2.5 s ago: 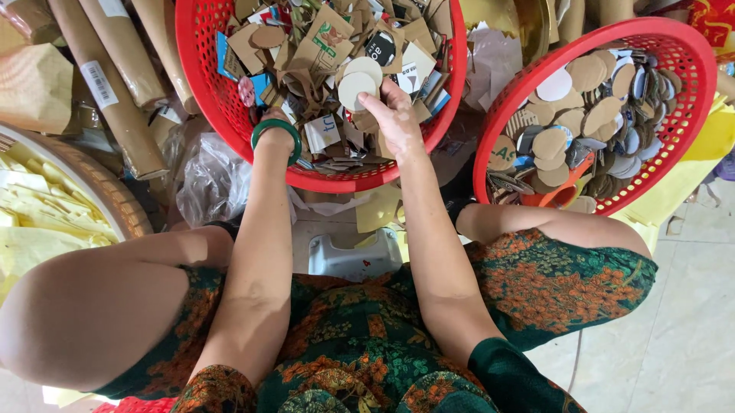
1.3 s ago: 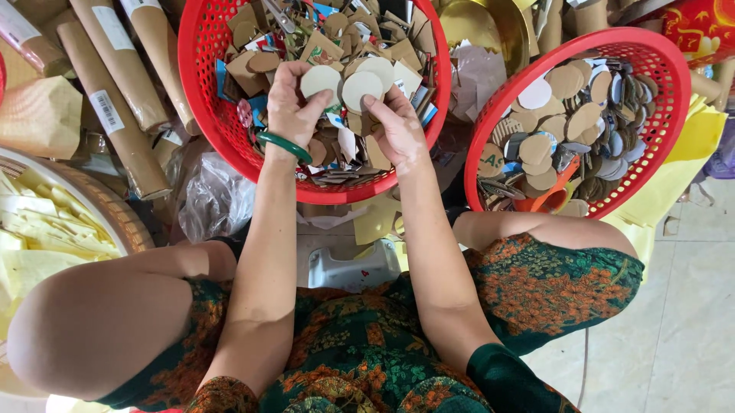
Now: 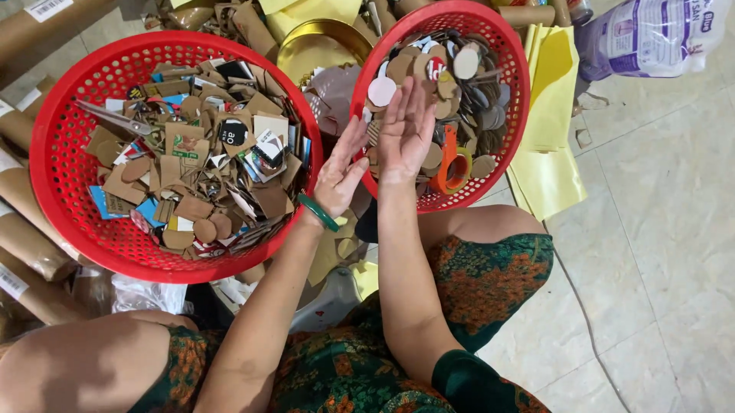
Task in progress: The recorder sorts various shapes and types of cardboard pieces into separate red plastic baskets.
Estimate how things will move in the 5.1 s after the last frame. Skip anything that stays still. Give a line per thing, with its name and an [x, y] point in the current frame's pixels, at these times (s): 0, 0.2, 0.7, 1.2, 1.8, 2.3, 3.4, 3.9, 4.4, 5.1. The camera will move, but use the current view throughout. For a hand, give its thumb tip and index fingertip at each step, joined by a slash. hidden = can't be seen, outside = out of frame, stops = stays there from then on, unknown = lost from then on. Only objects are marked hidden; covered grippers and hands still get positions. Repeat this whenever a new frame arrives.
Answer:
bunch of brown and red-white cardboard discs: hidden hidden hidden hidden hidden [200, 185] [230, 150] [224, 144] [262, 141] [262, 187]
left hand: [365, 163]/[353, 118] [349, 165]/[339, 130] [219, 169]/[218, 160] [192, 221]/[183, 215] [169, 219]/[156, 214] [163, 184]/[154, 182] [193, 203]/[178, 198] [204, 146]/[205, 141] [243, 152]/[231, 147] [247, 191]/[229, 181]
right hand: [436, 106]/[420, 84] [419, 110]/[408, 93] [269, 144]/[269, 135] [195, 222]/[186, 216] [216, 222]/[212, 219] [201, 178]/[197, 170] [228, 153]/[228, 133] [232, 145]/[227, 125] [288, 145]/[278, 143] [270, 190]/[269, 175]

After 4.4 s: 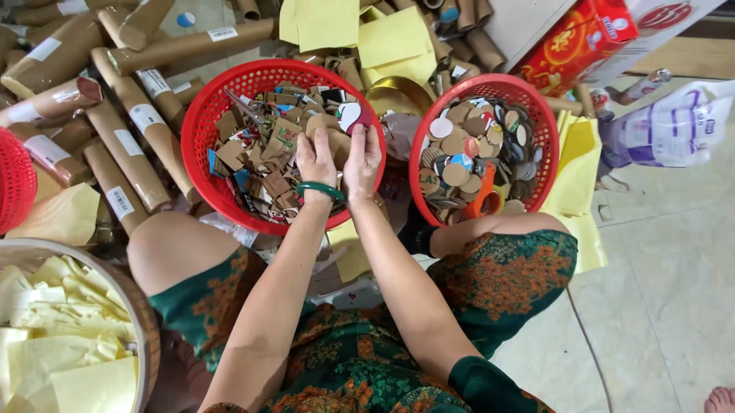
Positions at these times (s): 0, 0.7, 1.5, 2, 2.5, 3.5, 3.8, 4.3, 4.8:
bunch of brown and red-white cardboard discs: [339, 124] [324, 165] hidden hidden hidden hidden hidden hidden hidden
bunch of brown cardboard discs: hidden hidden hidden hidden hidden [230, 173] [231, 176] [225, 161] [246, 166]
left hand: [321, 130]/[309, 129] [314, 162]/[299, 154] [286, 189]/[285, 186] [255, 180]/[252, 172] [240, 177]/[238, 172] [229, 182]/[229, 181] [229, 184]/[229, 184] [228, 174]/[226, 178] [244, 172]/[238, 164]
right hand: [361, 127]/[352, 126] [329, 168]/[329, 159] [323, 160]/[324, 155] [278, 130]/[277, 117] [276, 121]/[275, 108] [215, 136]/[199, 124] [220, 148]/[205, 145] [226, 143]/[224, 138] [278, 199]/[297, 158]

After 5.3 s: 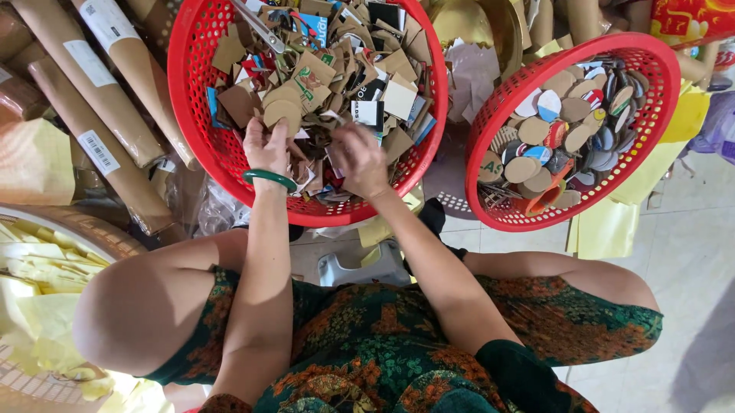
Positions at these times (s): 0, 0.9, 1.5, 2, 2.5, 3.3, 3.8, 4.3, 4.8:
bunch of brown cardboard discs: [283, 110] [286, 112] [287, 117] [302, 114] [253, 111] [341, 121] [526, 117] hidden hidden
left hand: [281, 121]/[269, 116] [284, 123]/[272, 118] [279, 124]/[273, 118] [292, 125]/[288, 116] [249, 122]/[237, 121] [332, 126]/[325, 118] [409, 155]/[414, 127] [332, 122]/[331, 116] [324, 151]/[299, 124]
right hand: [337, 147]/[335, 130] [356, 147]/[357, 132] [338, 153]/[331, 112] [353, 106]/[349, 101] [307, 148]/[317, 143] [362, 124]/[360, 127] [529, 123]/[525, 116] [417, 122]/[420, 114] [351, 169]/[352, 136]

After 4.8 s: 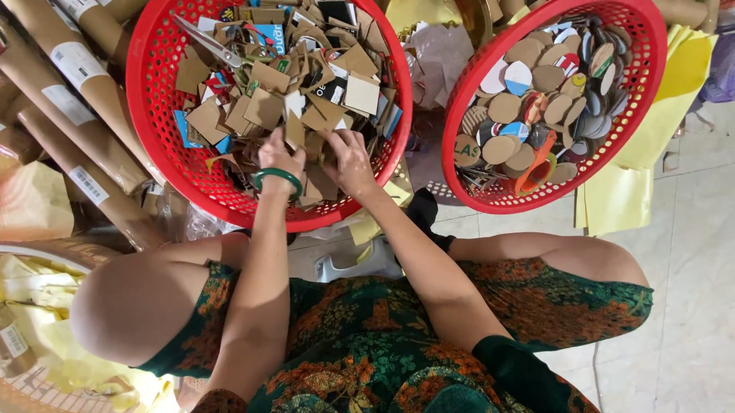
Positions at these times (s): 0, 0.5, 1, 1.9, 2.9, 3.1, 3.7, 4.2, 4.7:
single brown cardboard disc: hidden hidden hidden hidden [365, 96] [406, 72] hidden hidden hidden
left hand: [304, 150]/[275, 127] [297, 162]/[266, 154] [288, 130]/[260, 106] [265, 116]/[256, 110] [271, 115]/[267, 114] [285, 111]/[283, 106] [319, 108]/[320, 98] [291, 146]/[284, 147] [331, 163]/[321, 140]
right hand: [327, 165]/[321, 132] [328, 167]/[343, 124] [304, 127]/[308, 78] [336, 150]/[339, 115] [375, 96]/[376, 94] [414, 84]/[418, 81] [479, 80]/[479, 87] [331, 144]/[331, 138] [337, 78]/[343, 55]

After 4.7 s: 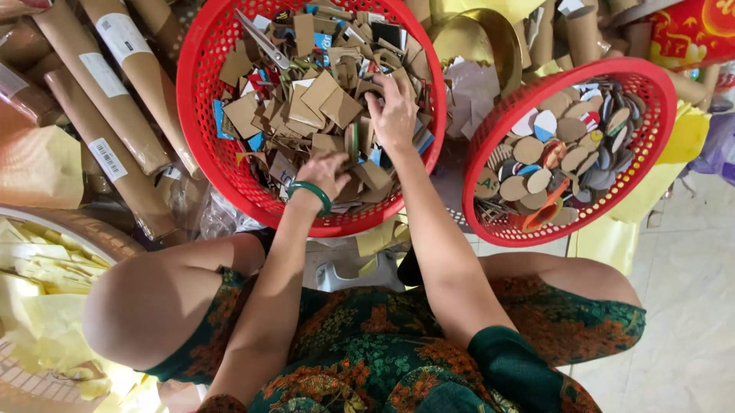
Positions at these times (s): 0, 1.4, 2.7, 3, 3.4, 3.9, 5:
bunch of thin cardboard offcuts: hidden [329, 127] [277, 132] [310, 120] [281, 153] [257, 155] [261, 133]
left hand: [347, 174]/[341, 150] [334, 130]/[318, 102] [277, 124]/[279, 119] [313, 127]/[298, 114] [279, 142]/[281, 136] [255, 146]/[254, 137] [271, 140]/[268, 123]
right hand: [369, 96]/[378, 76] [334, 137]/[337, 132] [390, 70]/[394, 66] [344, 116]/[346, 114] [303, 166]/[302, 161] [303, 182]/[300, 173] [323, 176]/[310, 152]

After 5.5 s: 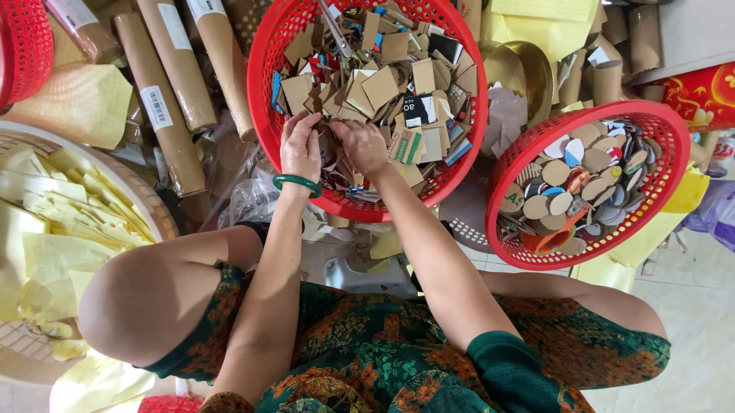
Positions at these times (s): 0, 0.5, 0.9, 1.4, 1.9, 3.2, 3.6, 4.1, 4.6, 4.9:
bunch of thin cardboard offcuts: [310, 131] [342, 141] [302, 132] [305, 129] [330, 135] [286, 130] [288, 129] [296, 131] [321, 124] [303, 121]
left hand: [313, 131]/[316, 114] [353, 145]/[347, 122] [309, 130]/[303, 122] [308, 137]/[307, 124] [339, 133]/[338, 124] [278, 115]/[285, 111] [287, 118]/[290, 109] [290, 123]/[290, 114] [322, 125]/[318, 112] [307, 120]/[300, 116]
right hand: [344, 139]/[332, 120] [356, 141]/[347, 129] [332, 153]/[325, 135] [364, 138]/[361, 128] [339, 149]/[334, 127] [340, 152]/[341, 137] [343, 133]/[343, 127] [316, 145]/[315, 134] [322, 149]/[326, 111] [326, 180]/[323, 167]

